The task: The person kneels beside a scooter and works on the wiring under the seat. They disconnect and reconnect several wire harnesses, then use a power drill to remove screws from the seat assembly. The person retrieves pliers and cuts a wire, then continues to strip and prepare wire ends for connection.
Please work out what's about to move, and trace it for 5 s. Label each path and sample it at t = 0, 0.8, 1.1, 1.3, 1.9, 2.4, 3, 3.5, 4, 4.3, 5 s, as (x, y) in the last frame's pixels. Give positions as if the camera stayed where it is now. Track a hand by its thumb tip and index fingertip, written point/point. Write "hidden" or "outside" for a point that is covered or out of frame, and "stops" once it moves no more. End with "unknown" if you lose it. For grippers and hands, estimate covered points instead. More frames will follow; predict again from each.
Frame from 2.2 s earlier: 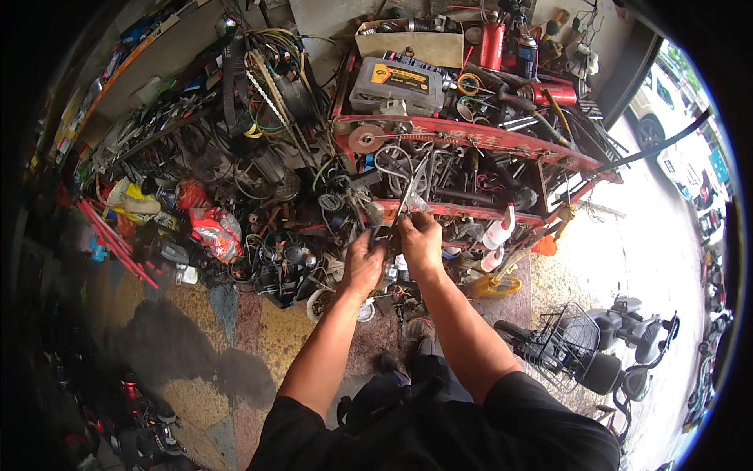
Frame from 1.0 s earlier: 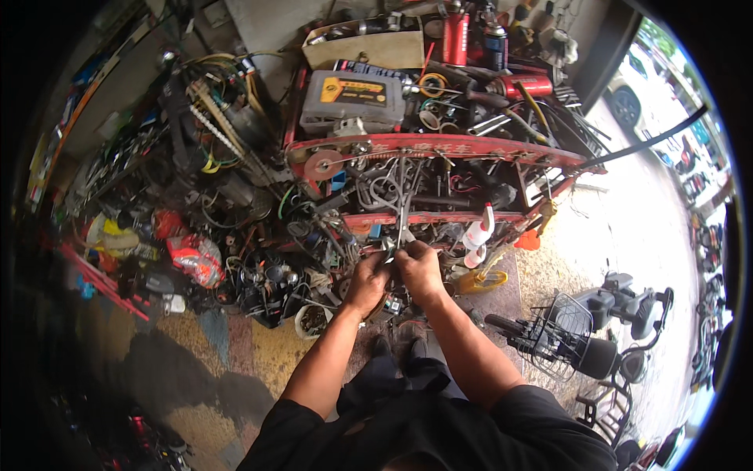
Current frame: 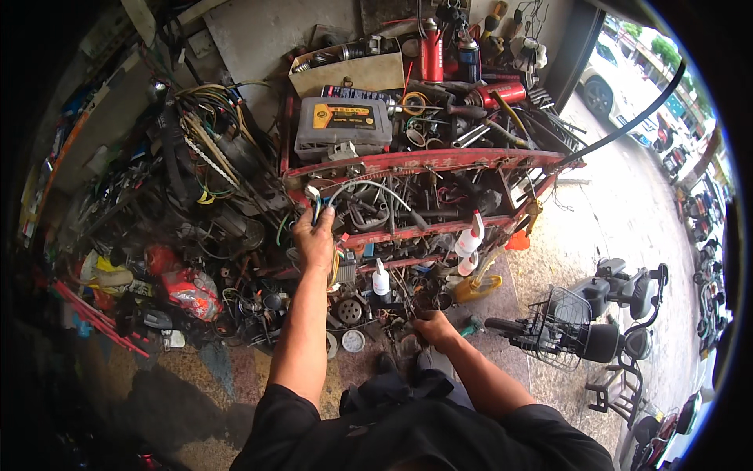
large metal scissors: (409, 306) (435, 304) (405, 345) (409, 358) (470, 405) (460, 429) (446, 439) (458, 449) (459, 463) (458, 469) outside
colored wire harness with white connector: (318, 206) (311, 249) (331, 270) (358, 280) (460, 364) (447, 393) (454, 412) (459, 428) (456, 443) (456, 452) (457, 458)
left hand: (329, 209)/(331, 212) (316, 246)/(325, 257) (338, 266)/(344, 266) (363, 274)/(366, 272) (460, 359)/(460, 357) (433, 399)/(442, 390) (446, 411)/(448, 414) (450, 428)/(454, 429) (466, 438)/(458, 445) (469, 442)/(458, 453) (465, 450)/(460, 459)
right hand: (412, 322)/(412, 327) (439, 318)/(441, 306) (409, 355)/(407, 339) (418, 361)/(406, 364) (481, 409)/(458, 404) (449, 439)/(452, 426) (441, 442)/(439, 439) (447, 460)/(442, 459) outside/(445, 470) outside outside

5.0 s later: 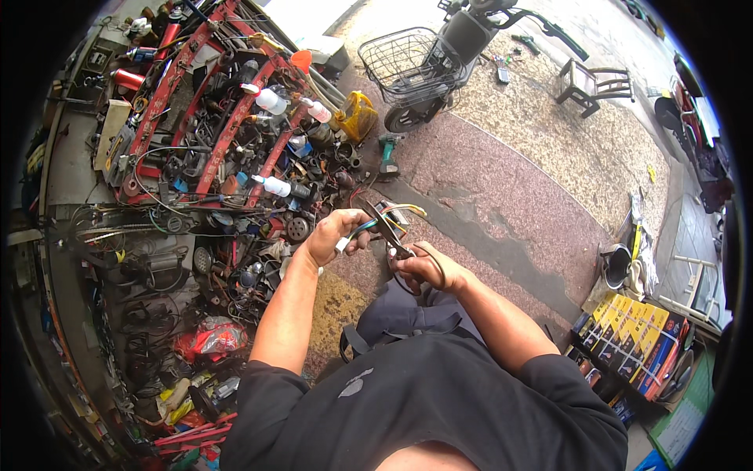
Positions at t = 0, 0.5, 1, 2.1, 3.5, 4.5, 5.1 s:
large metal scissors: (399, 246) (389, 247) (372, 245) (353, 199) (594, 158) (605, 154) (620, 166)
colored wire harness with white connector: (362, 228) (366, 223) (355, 227) (326, 206) (570, 146) (602, 161) (625, 169)
left hand: (351, 212)/(373, 228) (359, 224)/(364, 228) (351, 228)/(355, 232) (319, 214)/(325, 210) (568, 146)/(568, 145) (613, 152)/(610, 154) (625, 154)/(625, 165)
right hand: (397, 267)/(398, 271) (387, 265)/(392, 271) (369, 259)/(375, 268) (342, 218)/(345, 216) (580, 153)/(582, 153) (601, 177)/(606, 175) (651, 212)/(654, 214)

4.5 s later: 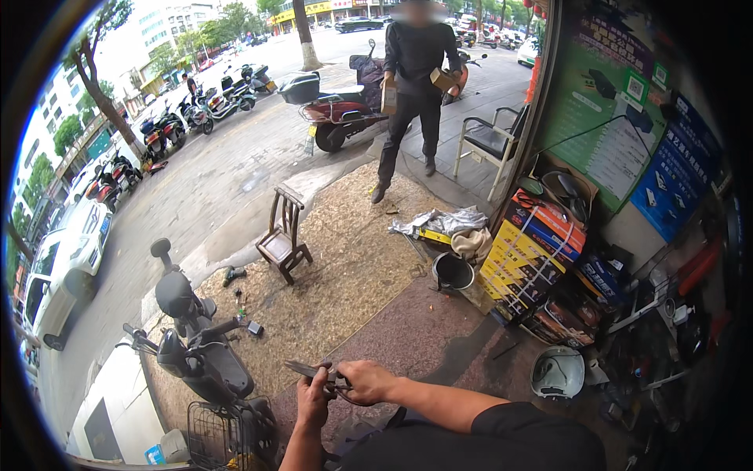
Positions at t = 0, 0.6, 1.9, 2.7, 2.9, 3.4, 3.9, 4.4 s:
large metal scissors: (322, 376) (338, 349) (377, 250) (370, 258) (357, 264) (332, 286) (359, 260) (398, 244)
colored wire harness with white connector: (328, 386) (343, 340) (378, 246) (370, 251) (359, 257) (359, 255) (358, 253) hidden
long brown cardboard parcel: (389, 98) (389, 98) (501, 73) (472, 108) (453, 117) (437, 188) (549, 191) (575, 168)
left hand: (321, 371)/(324, 365) (329, 335)/(339, 339) (369, 234)/(374, 239) (358, 246)/(363, 250) (346, 251)/(351, 255) (319, 274)/(328, 278) (345, 242)/(351, 248) (388, 230)/(393, 235)
right hand: (343, 390)/(343, 375) (389, 323)/(394, 305) (525, 157)/(532, 143) (484, 167)/(486, 143) (471, 166)/(465, 151) (454, 203)/(449, 208) (551, 202)/(556, 207) (541, 198)/(544, 199)

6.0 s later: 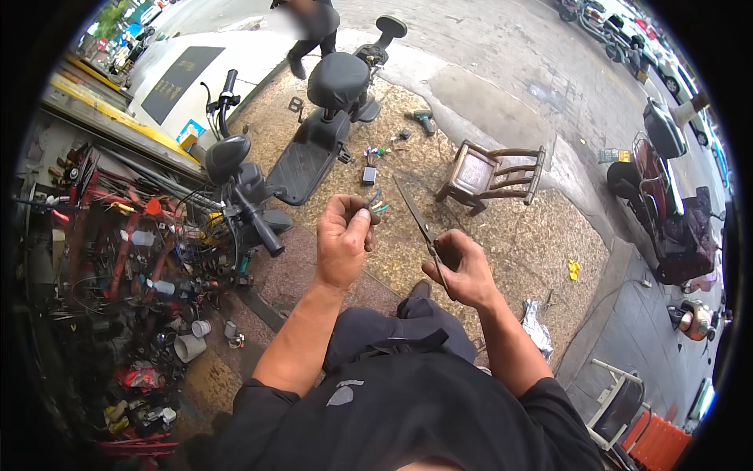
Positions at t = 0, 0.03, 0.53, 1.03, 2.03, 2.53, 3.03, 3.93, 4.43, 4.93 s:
large metal scissors: (427, 239) (428, 236) (425, 169) (442, 148) (491, 130) (497, 136) (511, 151) (499, 155) (503, 158) (498, 167)
colored wire harness with white connector: (375, 207) (376, 201) (406, 135) (427, 112) (482, 99) (492, 104) (502, 113) (496, 122) (497, 134) (489, 134)
left hand: (364, 216)/(364, 211) (365, 204)/(365, 200) (397, 136)/(397, 132) (422, 114)/(425, 111) (477, 99)/(479, 99) (488, 107)/(491, 107) (497, 115)/(499, 114) (493, 124)/(498, 124) (495, 126)/(497, 125) (488, 138)/(487, 138)
right hand: (423, 269)/(439, 258) (424, 262)/(442, 251) (416, 197)/(444, 188) (441, 167)/(458, 164) (490, 146)/(504, 145) (497, 150)/(508, 150) (507, 159)/(508, 162) (498, 170)/(505, 165) (501, 172)/(510, 161) (499, 184)/(500, 180)

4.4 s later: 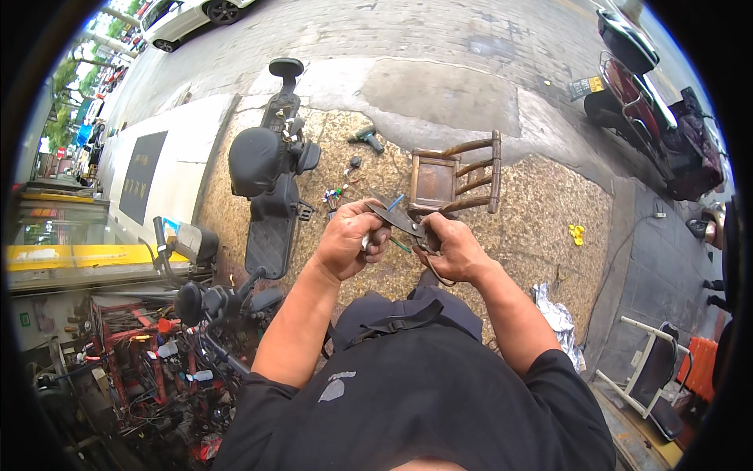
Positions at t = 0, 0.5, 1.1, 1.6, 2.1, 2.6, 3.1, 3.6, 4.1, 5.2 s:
large metal scissors: (415, 231) (414, 241) (423, 228) (419, 230) (419, 226) (410, 234) (398, 199) (355, 153) (331, 161) (332, 175)
colored wire harness with white connector: (385, 228) (385, 218) (398, 212) (388, 205) (383, 203) (379, 205) (344, 224) (337, 195) (290, 183) (291, 163)
left hand: (380, 216)/(381, 217) (383, 225)/(383, 224) (400, 222)/(401, 217) (397, 213)/(391, 221) (395, 210)/(373, 223) (378, 206)/(367, 228) (336, 221)/(334, 216) (336, 201)/(335, 199) (289, 182)/(286, 174) (288, 163)/(288, 163)
right hand: (417, 251)/(426, 230) (417, 266)/(421, 254) (424, 253)/(431, 243) (421, 254)/(427, 243) (417, 250)/(428, 237) (403, 251)/(410, 244) (389, 222)/(394, 218) (339, 171)/(350, 160) (317, 177)/(327, 175) (325, 193)/(348, 182)

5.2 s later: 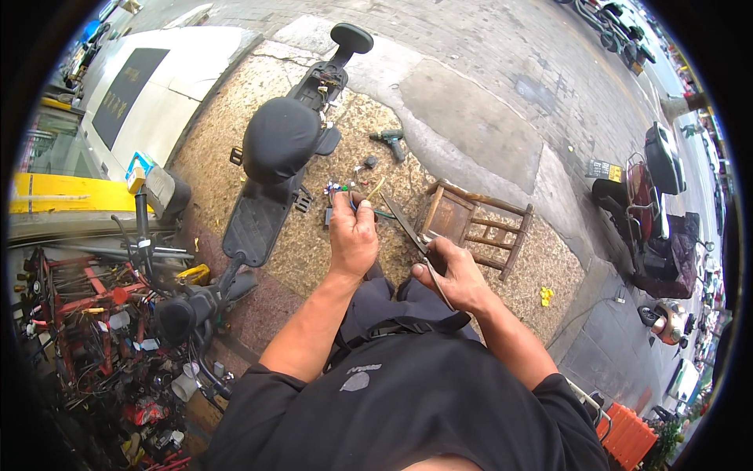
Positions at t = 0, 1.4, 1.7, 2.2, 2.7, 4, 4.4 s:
large metal scissors: (420, 245) (414, 238) (418, 244) (424, 248) (420, 245) (398, 246) (398, 250)
colored wire harness with white connector: (368, 203) (372, 224) (382, 225) (384, 222) (377, 221) (360, 205) (361, 205)
left hand: (365, 202)/(363, 201) (373, 219)/(372, 218) (382, 221)/(383, 224) (394, 224)/(388, 226) (390, 219)/(363, 234) (363, 210)/(359, 214) (367, 210)/(366, 215)
right hand: (412, 270)/(431, 256) (414, 252)/(424, 235) (418, 261)/(427, 249) (416, 270)/(423, 263) (409, 265)/(419, 256) (390, 267)/(404, 261) (387, 270)/(403, 257)

